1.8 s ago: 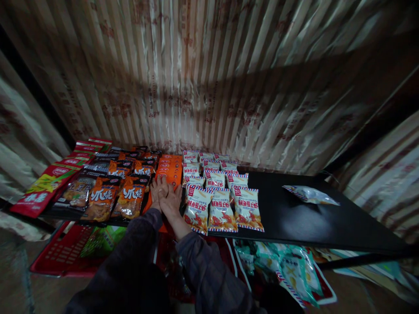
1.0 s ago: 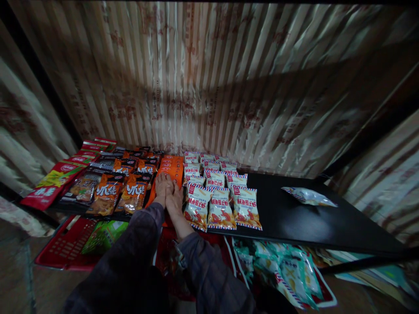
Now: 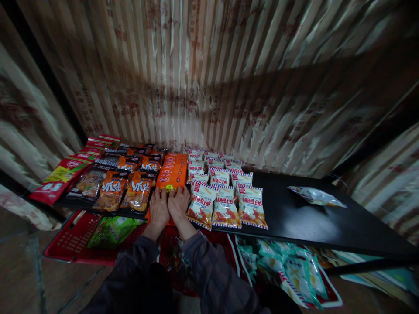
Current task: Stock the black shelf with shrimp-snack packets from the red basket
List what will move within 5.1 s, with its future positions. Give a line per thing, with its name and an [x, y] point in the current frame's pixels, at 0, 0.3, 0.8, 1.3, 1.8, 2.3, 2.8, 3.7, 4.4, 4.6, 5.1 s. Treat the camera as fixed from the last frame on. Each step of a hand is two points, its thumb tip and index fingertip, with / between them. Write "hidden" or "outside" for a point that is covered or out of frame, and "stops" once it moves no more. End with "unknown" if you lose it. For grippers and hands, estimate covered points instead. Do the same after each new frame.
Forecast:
left hand: [166, 198]/[165, 190] [164, 197]/[162, 188] [164, 197]/[162, 189] [165, 197]/[163, 188] [170, 208]/[168, 196] [170, 216]/[167, 201] [165, 217]/[163, 201] [157, 238]/[155, 218] [161, 229]/[159, 210] stops
right hand: [175, 191]/[179, 187] [174, 192]/[180, 187] [174, 193]/[180, 189] [174, 193]/[179, 188] [172, 200]/[177, 190] [168, 203]/[171, 195] [172, 200]/[172, 191] [169, 219]/[171, 203] [162, 206]/[165, 193] stops

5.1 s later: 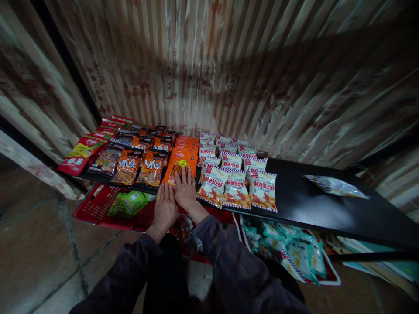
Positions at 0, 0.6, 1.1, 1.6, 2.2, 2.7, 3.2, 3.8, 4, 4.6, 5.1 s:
left hand: [173, 202]/[172, 187] [174, 184]/[173, 172] [176, 180]/[173, 170] [176, 179]/[173, 170] [176, 178]/[173, 170] [180, 177]/[174, 169] [174, 187]/[175, 175] [172, 202]/[172, 190] [173, 203]/[172, 190] [211, 200]/[205, 184] [209, 190]/[203, 175]
right hand: [175, 184]/[177, 172] [184, 177]/[190, 166] [186, 172]/[192, 165] [186, 172]/[191, 167] [185, 172]/[192, 166] [184, 175]/[191, 167] [186, 175]/[191, 169] [184, 184]/[188, 174] [184, 184]/[188, 174] [221, 201]/[224, 188] [217, 190]/[218, 179]

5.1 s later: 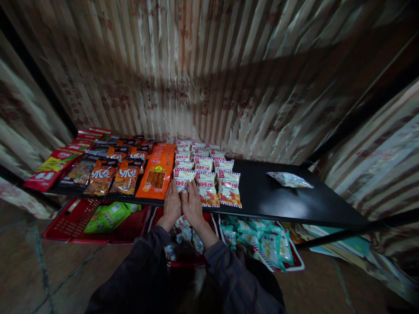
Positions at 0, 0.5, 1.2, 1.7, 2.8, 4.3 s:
left hand: [181, 192]/[175, 179] [181, 184]/[173, 174] [178, 182]/[172, 171] [178, 181]/[171, 170] [204, 192]/[202, 178] [206, 185]/[204, 175]
right hand: [185, 191]/[188, 182] [186, 180]/[191, 171] [185, 173]/[192, 165] [183, 174]/[190, 165] [209, 183]/[212, 176] [210, 168]/[209, 165]

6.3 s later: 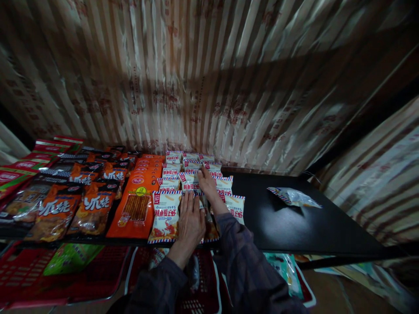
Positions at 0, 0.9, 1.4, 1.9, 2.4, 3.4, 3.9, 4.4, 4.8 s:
white shrimp-snack packet: [233, 214] [228, 216] [231, 218] [228, 217] [225, 217] [227, 217] [226, 219] [226, 219] [223, 215]
left hand: [201, 210]/[198, 197] [210, 221]/[208, 203] [232, 213]/[219, 193] [228, 210]/[216, 193] [226, 211]/[214, 193] [224, 210]/[219, 194] [223, 189]/[216, 180] [220, 195]/[215, 185] [237, 240]/[234, 218]
right hand: [198, 170]/[199, 166] [243, 206]/[242, 199] [240, 196]/[236, 190] [235, 192]/[230, 186] [231, 193]/[226, 186] [234, 176]/[219, 175] [232, 173]/[219, 171] [238, 177]/[226, 174] [243, 206]/[236, 196]

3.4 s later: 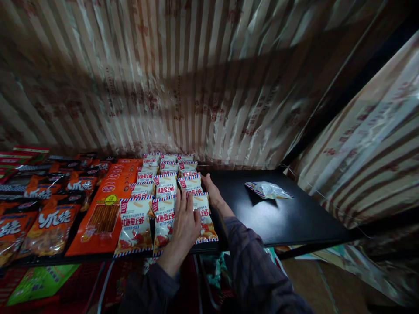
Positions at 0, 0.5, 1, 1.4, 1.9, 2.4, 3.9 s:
left hand: [195, 210]/[191, 194] [194, 188]/[189, 179] [192, 195]/[189, 185] [207, 241]/[205, 217] [192, 241]/[192, 221] [175, 288]/[176, 255] [155, 253]/[151, 228]
right hand: [207, 174]/[194, 174] [206, 171]/[195, 170] [211, 175]/[201, 173] [213, 204]/[208, 194] [211, 217]/[210, 205] [209, 243]/[208, 225] [192, 231]/[194, 213]

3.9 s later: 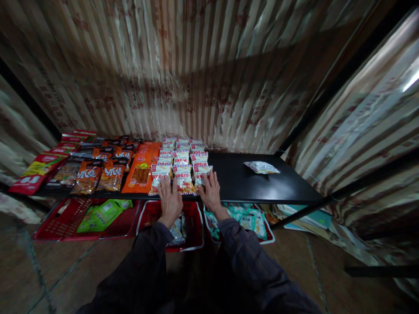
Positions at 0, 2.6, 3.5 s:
left hand: [177, 192]/[175, 178] [192, 236]/[197, 221] [247, 188]/[243, 178]
right hand: [200, 186]/[202, 175] [202, 243]/[199, 223] [257, 175]/[258, 162]

